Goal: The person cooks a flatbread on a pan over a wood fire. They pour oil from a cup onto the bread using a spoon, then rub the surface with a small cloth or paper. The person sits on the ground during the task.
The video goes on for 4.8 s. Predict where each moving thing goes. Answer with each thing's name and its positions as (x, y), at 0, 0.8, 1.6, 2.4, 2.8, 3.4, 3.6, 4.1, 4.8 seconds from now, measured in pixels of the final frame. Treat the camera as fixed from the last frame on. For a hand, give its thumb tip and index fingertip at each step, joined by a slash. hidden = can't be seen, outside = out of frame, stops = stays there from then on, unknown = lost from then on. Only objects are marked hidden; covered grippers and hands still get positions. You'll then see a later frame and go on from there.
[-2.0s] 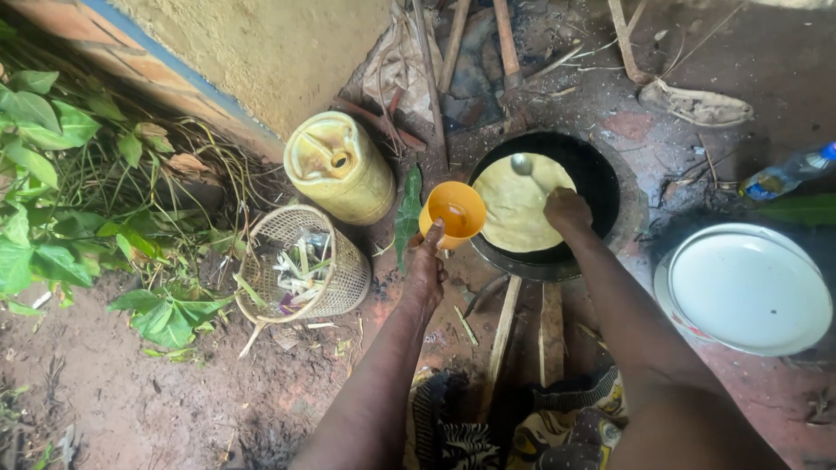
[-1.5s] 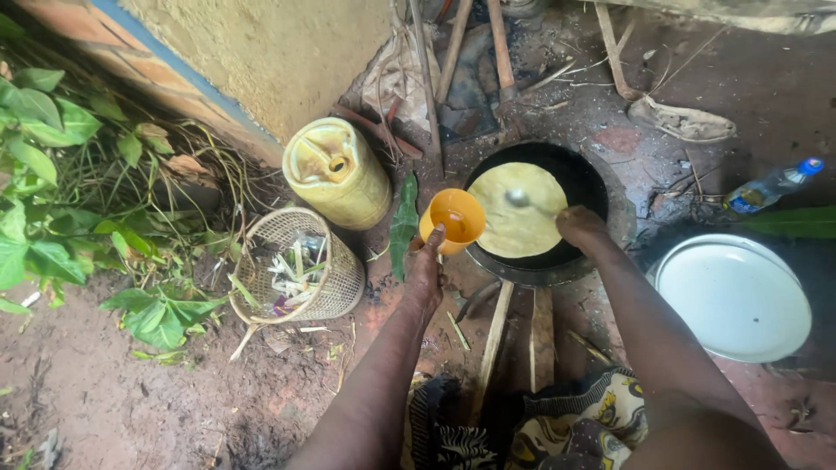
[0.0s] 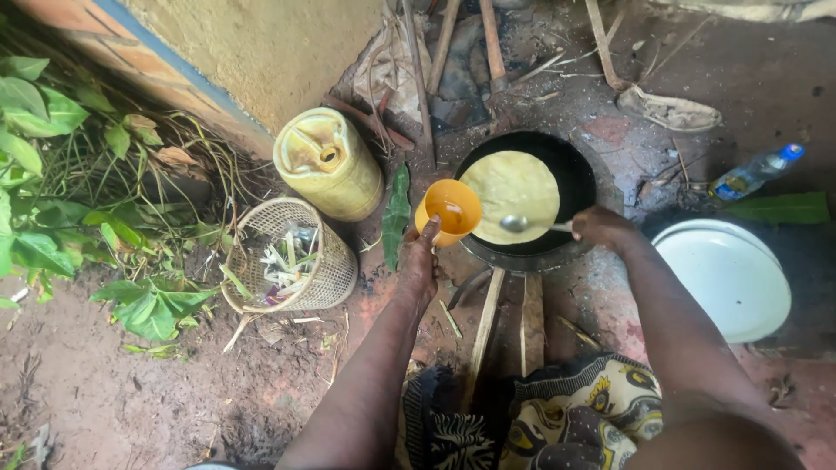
orange plastic cup: (448, 211) (461, 216) (431, 205) (433, 206) (435, 208) (434, 214) (434, 214) (438, 215) (466, 219)
metal spoon: (536, 225) (500, 214) (504, 215) (550, 227) (534, 209) (536, 176) (557, 188) (550, 239) (512, 198)
left hand: (439, 215)/(429, 229) (468, 226)/(449, 225) (420, 209)/(413, 229) (422, 210)/(413, 228) (424, 211)/(414, 228) (423, 215)/(414, 231) (422, 215)/(414, 231) (426, 217)/(420, 231) (451, 218)/(445, 234)
right hand: (577, 233)/(574, 242) (534, 207)/(540, 225) (538, 201)/(540, 219) (584, 216)/(586, 227) (566, 215)/(567, 220) (553, 193)/(558, 203) (576, 198)/(581, 200) (591, 238)/(596, 248) (559, 196)/(559, 207)

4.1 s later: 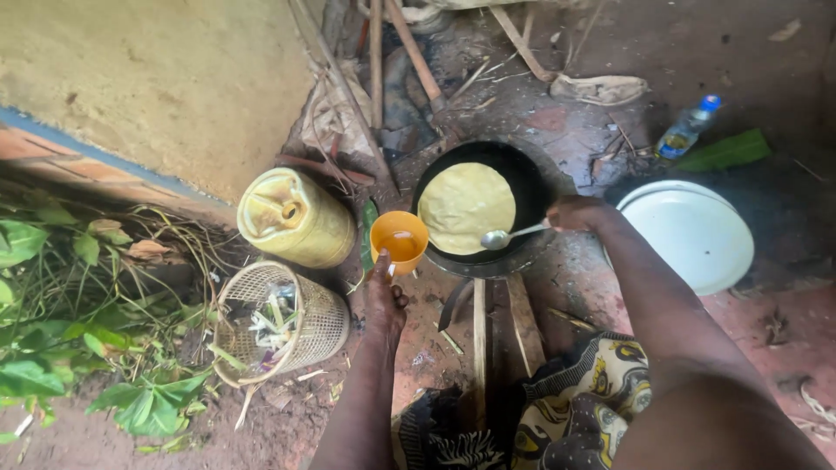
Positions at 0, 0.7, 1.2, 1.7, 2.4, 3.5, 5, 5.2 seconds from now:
orange plastic cup: (398, 240) (426, 238) (387, 230) (384, 231) (397, 229) outside hidden hidden
metal spoon: (516, 234) (461, 207) (415, 206) (414, 210) (436, 207) outside hidden hidden
left hand: (386, 246)/(387, 259) (409, 241)/(411, 256) (369, 239)/(385, 251) (368, 240)/(380, 258) (382, 236)/(393, 245) outside outside outside
right hand: (552, 223)/(561, 231) (503, 194)/(507, 204) (467, 178)/(466, 179) (539, 186)/(542, 197) (481, 198)/(480, 189) outside unknown

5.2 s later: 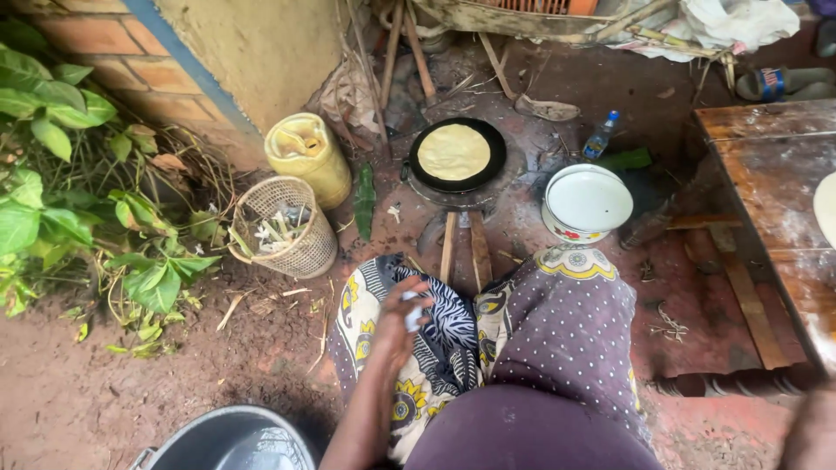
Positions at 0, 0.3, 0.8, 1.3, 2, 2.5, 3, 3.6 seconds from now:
small white and blue paper: (414, 312) (531, 276) (527, 274) (523, 272) (499, 274) (489, 274) (483, 257) (483, 266)
thin pale firewood stick: (448, 247) (448, 247) (448, 247) (441, 248) (440, 275) (445, 275) (439, 274) (442, 265)
left hand: (415, 299)/(416, 278) (549, 278)/(530, 236) (492, 247)/(480, 217) (437, 225)/(437, 230) (460, 272)/(443, 267) (441, 258)/(436, 261) (450, 258)/(438, 265) (456, 245)/(445, 254)
right hand: (771, 334)/(780, 315) (551, 322)/(555, 278) (502, 259)/(479, 249) (521, 278)/(515, 273) (479, 272)/(480, 266) (477, 279)/(481, 277) (468, 261)/(479, 259) (470, 272)/(483, 268)

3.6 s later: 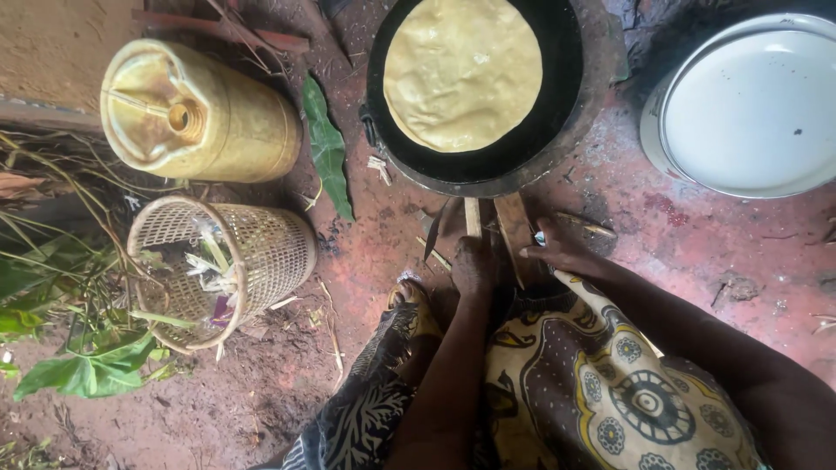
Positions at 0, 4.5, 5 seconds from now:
thin pale firewood stick: (474, 232) (480, 258) (480, 258)
right hand: (519, 255)/(538, 236) (768, 180)/(773, 187) (756, 263)/(757, 242)

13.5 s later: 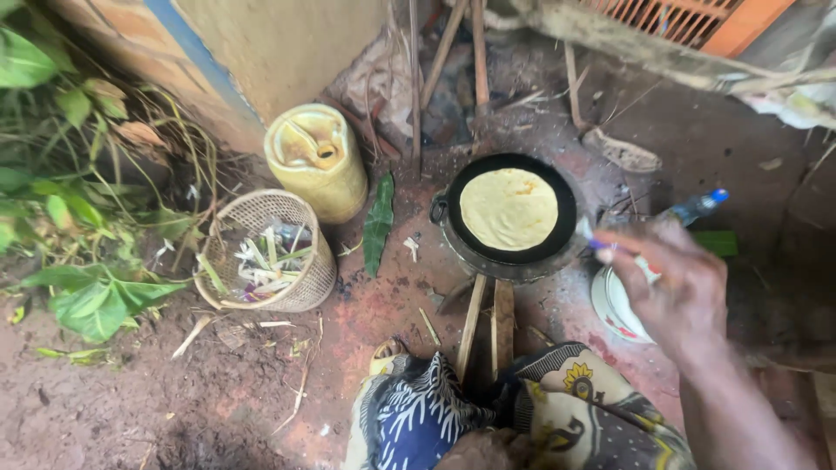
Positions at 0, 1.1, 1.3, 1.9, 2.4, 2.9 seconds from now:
small white and blue paper: (594, 239) (617, 363) (585, 322) (570, 273) (586, 278) hidden
left hand: outside/(534, 454) (461, 450)/(451, 442) (536, 368)/(514, 322) (561, 271)/(564, 256) (557, 263)/(558, 254) (491, 211)/(468, 214)
right hand: (600, 258)/(596, 238) (625, 361)/(623, 349) (596, 324)/(601, 315) (580, 283)/(576, 272) (606, 283)/(596, 278) (557, 439)/(541, 412)

